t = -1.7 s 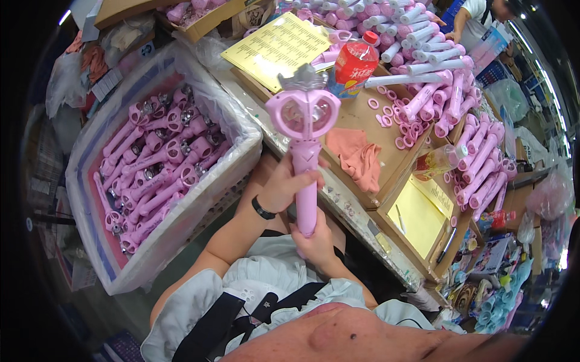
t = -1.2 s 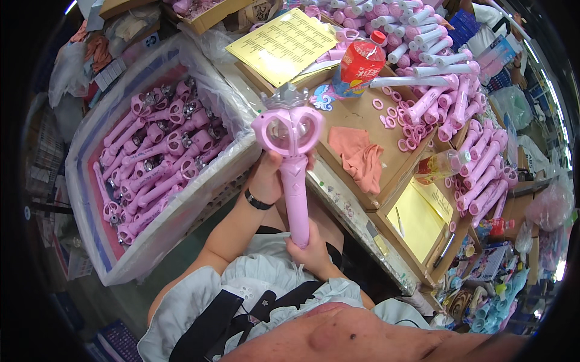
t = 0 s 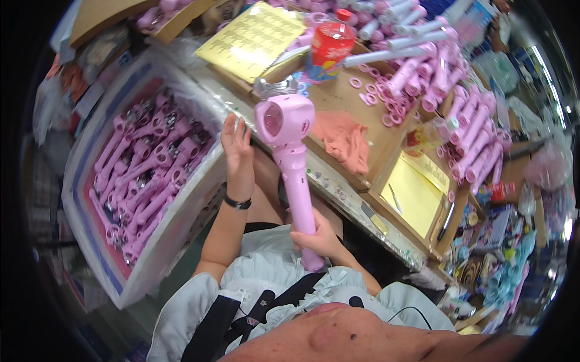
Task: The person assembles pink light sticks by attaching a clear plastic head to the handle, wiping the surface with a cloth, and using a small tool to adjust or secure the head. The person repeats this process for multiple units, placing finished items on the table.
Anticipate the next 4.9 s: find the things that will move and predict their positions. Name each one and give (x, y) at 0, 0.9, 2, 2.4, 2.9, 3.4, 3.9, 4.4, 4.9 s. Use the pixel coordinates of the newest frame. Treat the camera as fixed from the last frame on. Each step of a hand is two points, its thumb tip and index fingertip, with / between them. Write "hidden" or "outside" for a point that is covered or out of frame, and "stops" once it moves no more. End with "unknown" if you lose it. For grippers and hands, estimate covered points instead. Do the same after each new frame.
pink light stick with silver crown: (292, 161) (285, 154) (296, 154) (297, 155) (287, 163) (296, 155) (304, 158) (305, 160) (310, 163)
small metal screwdriver: hidden (346, 178) (328, 183) (326, 179) (332, 187) (334, 181) (326, 183) (325, 192) (337, 197)
left hand: (242, 145)/(239, 115) (267, 131)/(292, 133) (308, 170)/(289, 129) (311, 174)/(292, 133) (295, 153)/(292, 135) (309, 167)/(292, 128) (317, 175)/(292, 128) (312, 174)/(297, 129) (287, 147)/(301, 135)
right hand: (291, 237)/(289, 214) (358, 193)/(365, 186) (332, 180)/(322, 184) (325, 181)/(327, 177) (324, 188)/(331, 180) (325, 181)/(327, 177) (324, 183)/(327, 178) (328, 183)/(321, 197) (307, 217)/(328, 201)

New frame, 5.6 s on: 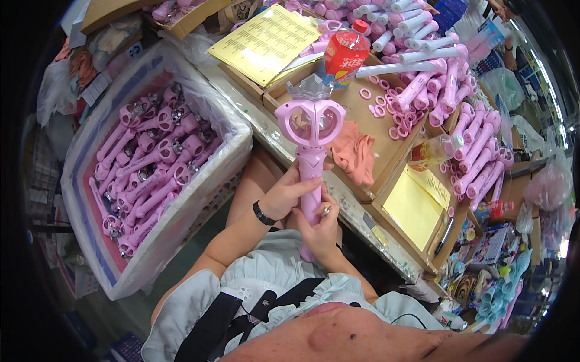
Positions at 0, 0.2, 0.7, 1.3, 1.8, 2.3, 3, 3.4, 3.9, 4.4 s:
pink light stick with silver crown: (311, 161) (309, 163) (304, 164) (302, 169) (299, 168) (305, 167) (303, 169) (287, 160) (288, 165) (303, 172)
small metal screwdriver: (326, 211) (325, 211) (320, 214) (318, 219) (320, 218) (336, 203) (386, 187) (358, 179) (319, 168) (327, 186)
left hand: (317, 180)/(319, 156) (314, 178)/(317, 157) (290, 153)/(312, 139) (278, 153)/(313, 152) (282, 157)/(308, 151) (281, 151)/(306, 140) (272, 154)/(305, 143) (256, 128)/(304, 137) (259, 137)/(302, 146) (292, 175)/(296, 149)
right hand: (295, 211)/(318, 209) (293, 211)/(317, 209) (290, 216)/(313, 213) (290, 218)/(312, 214) (290, 220)/(311, 214) (314, 182)/(333, 189) (366, 168)/(373, 179) (435, 201)/(421, 206) (327, 178)/(330, 168) (321, 185)/(324, 187)

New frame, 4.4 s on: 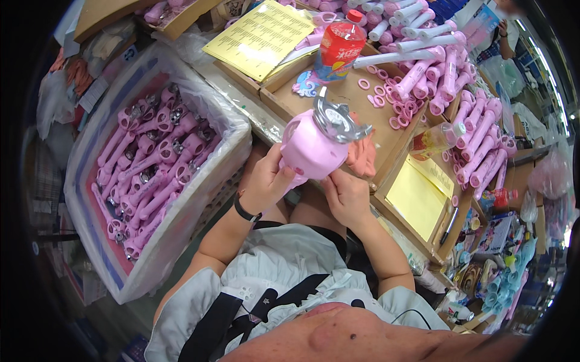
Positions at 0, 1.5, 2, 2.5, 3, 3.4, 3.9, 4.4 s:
pink light stick with silver crown: (303, 166) (285, 151) (289, 151) (288, 155) (297, 163) (297, 164) stops
small metal screwdriver: (328, 178) (310, 212) (312, 214) (319, 161) (320, 166) (322, 168) (326, 171) (320, 174)
left hand: (291, 169)/(295, 143) (284, 157)/(298, 142) (298, 167)/(300, 141) (303, 158)/(283, 126) (308, 171)/(290, 129) (311, 175)/(287, 126) (311, 176)/(291, 129) (308, 179)/(286, 132)
right hand: (322, 178)/(325, 179) (276, 220)/(299, 210) (278, 222)/(300, 212) (322, 171)/(326, 167) (325, 175)/(327, 166) (326, 175)/(326, 166) (326, 179)/(329, 170) (323, 179)/(326, 177)

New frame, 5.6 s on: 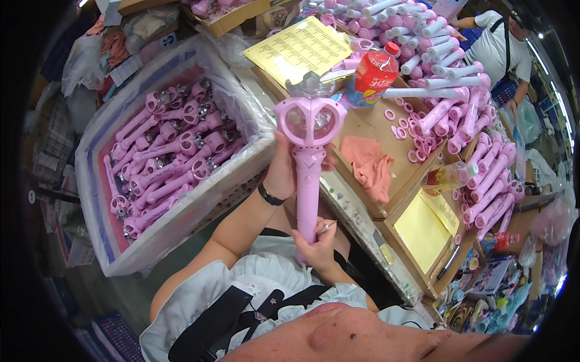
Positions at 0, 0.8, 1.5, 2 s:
pink light stick with silver crown: (309, 160) (294, 173) (306, 168) (304, 175)
left hand: (275, 137)/(323, 138) (255, 141)/(307, 131) (300, 146)/(278, 117) (265, 148)/(325, 142)
right hand: (292, 233)/(317, 228) (294, 246)/(313, 231) (301, 234)/(319, 223) (308, 243)/(321, 232)

